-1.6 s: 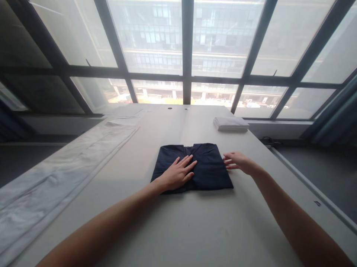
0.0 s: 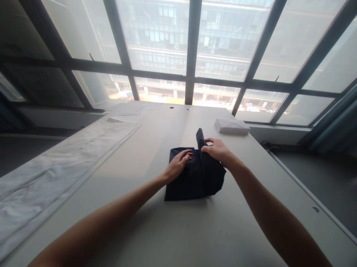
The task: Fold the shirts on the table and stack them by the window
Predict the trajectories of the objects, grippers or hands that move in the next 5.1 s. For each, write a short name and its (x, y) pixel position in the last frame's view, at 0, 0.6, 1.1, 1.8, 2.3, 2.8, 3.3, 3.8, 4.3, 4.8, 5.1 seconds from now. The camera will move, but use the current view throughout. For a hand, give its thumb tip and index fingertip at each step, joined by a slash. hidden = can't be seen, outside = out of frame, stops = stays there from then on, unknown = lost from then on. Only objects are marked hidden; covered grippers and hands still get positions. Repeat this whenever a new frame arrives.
navy blue shirt: (198, 173) (187, 174) (187, 175) (185, 175) (188, 174) (193, 174) (206, 172) (207, 170) (206, 170) (209, 166) (213, 156)
left hand: (190, 155)/(193, 152) (180, 156)/(183, 154) (175, 151)/(174, 138) (181, 154)/(186, 147) (198, 161)/(204, 156) (198, 157)/(202, 151) (196, 164)/(195, 153) (207, 169)/(209, 157) (187, 165)/(186, 154) (194, 156)/(194, 160) (198, 149)/(194, 147)
right hand: (202, 150)/(201, 143) (190, 159)/(191, 152) (186, 165)/(189, 154) (176, 177)/(177, 167) (165, 195)/(165, 177) (183, 205)/(174, 193) (221, 173)/(216, 181) (209, 167)/(209, 156) (230, 167)/(230, 160) (231, 170)/(230, 171) (232, 160)/(229, 157)

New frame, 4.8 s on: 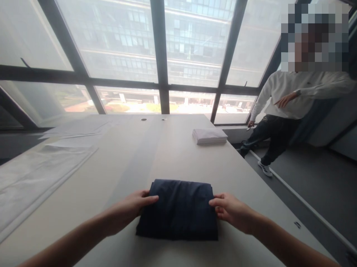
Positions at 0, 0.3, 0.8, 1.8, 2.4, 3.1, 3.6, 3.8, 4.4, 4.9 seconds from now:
navy blue shirt: (179, 208) (185, 189) (189, 183) (194, 183) (194, 184) (195, 186) (207, 169) (211, 153) (212, 128) (210, 131)
left hand: (161, 197)/(164, 195) (168, 181)/(166, 173) (172, 172)/(165, 167) (173, 174)/(170, 167) (175, 177)/(168, 164) (176, 183)/(175, 190) (190, 172)/(180, 160) (198, 156)/(188, 143) (202, 130)/(201, 124) (203, 137)/(201, 130)
right hand: (209, 203)/(209, 202) (210, 186)/(207, 180) (214, 179)/(214, 169) (217, 177)/(215, 171) (215, 182)/(214, 171) (217, 178)/(214, 175) (229, 166)/(224, 159) (229, 151)/(226, 146) (224, 127)/(225, 124) (221, 131)/(221, 129)

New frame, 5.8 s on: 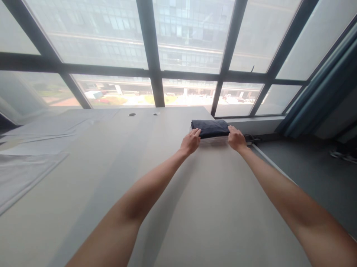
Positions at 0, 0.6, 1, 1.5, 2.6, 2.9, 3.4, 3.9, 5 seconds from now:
white long-sleeved shirt: (17, 178) (17, 178) (17, 178) (17, 178) outside outside outside (104, 233) (137, 228)
left hand: (199, 137)/(201, 132) (160, 174)/(160, 162) (148, 219)/(152, 197) (153, 228)/(155, 203) outside outside outside (158, 209)/(157, 209) (148, 231)/(153, 207)
right hand: (230, 134)/(227, 127) (194, 165)/(193, 155) (168, 197)/(169, 182) (165, 208)/(166, 191) (167, 208)/(167, 192) (166, 208)/(167, 192) (166, 208)/(166, 192) (169, 204)/(168, 188) (161, 213)/(158, 207)

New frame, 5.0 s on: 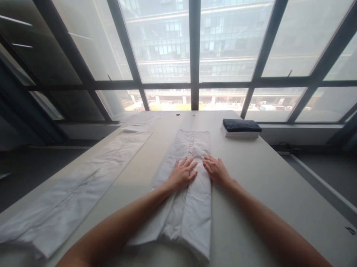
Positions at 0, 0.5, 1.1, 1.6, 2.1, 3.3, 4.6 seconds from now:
left hand: (196, 172)/(198, 163) (196, 170)/(198, 162) (194, 169)/(194, 160) (188, 167)/(191, 158) (192, 168)/(193, 163) (195, 171)/(197, 161) (194, 172)/(199, 164)
right hand: (203, 164)/(200, 164) (204, 166)/(201, 162) (204, 166)/(201, 162) (204, 166)/(201, 162) (204, 165)/(201, 162) (200, 161)/(194, 158) (210, 151)/(210, 155)

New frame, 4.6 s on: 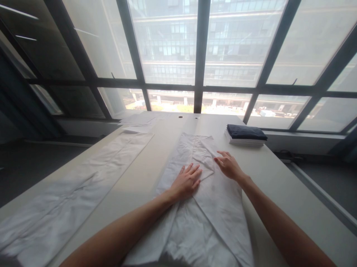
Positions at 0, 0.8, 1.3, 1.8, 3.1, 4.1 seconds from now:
white long-sleeved shirt: (195, 179) (196, 178) (194, 179) (194, 179) (189, 182) (174, 183)
left hand: (198, 181)/(203, 171) (199, 181)/(204, 171) (198, 182)/(201, 171) (192, 181)/(194, 170) (184, 176)/(184, 165) (142, 165)/(139, 165)
right hand: (215, 159)/(215, 162) (231, 157)/(231, 153) (222, 163)/(222, 158) (215, 166)/(208, 159) unknown

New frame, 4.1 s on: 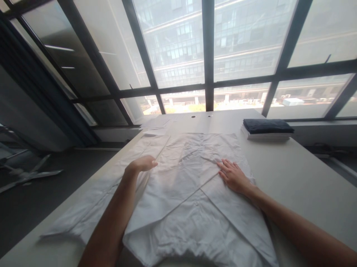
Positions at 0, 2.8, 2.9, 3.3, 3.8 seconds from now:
white long-sleeved shirt: (192, 179) hidden (203, 182) stops
right hand: (220, 172)/(217, 163) (224, 173)/(220, 171) (224, 173)/(220, 171) (224, 173)/(220, 171) (224, 173)/(218, 168)

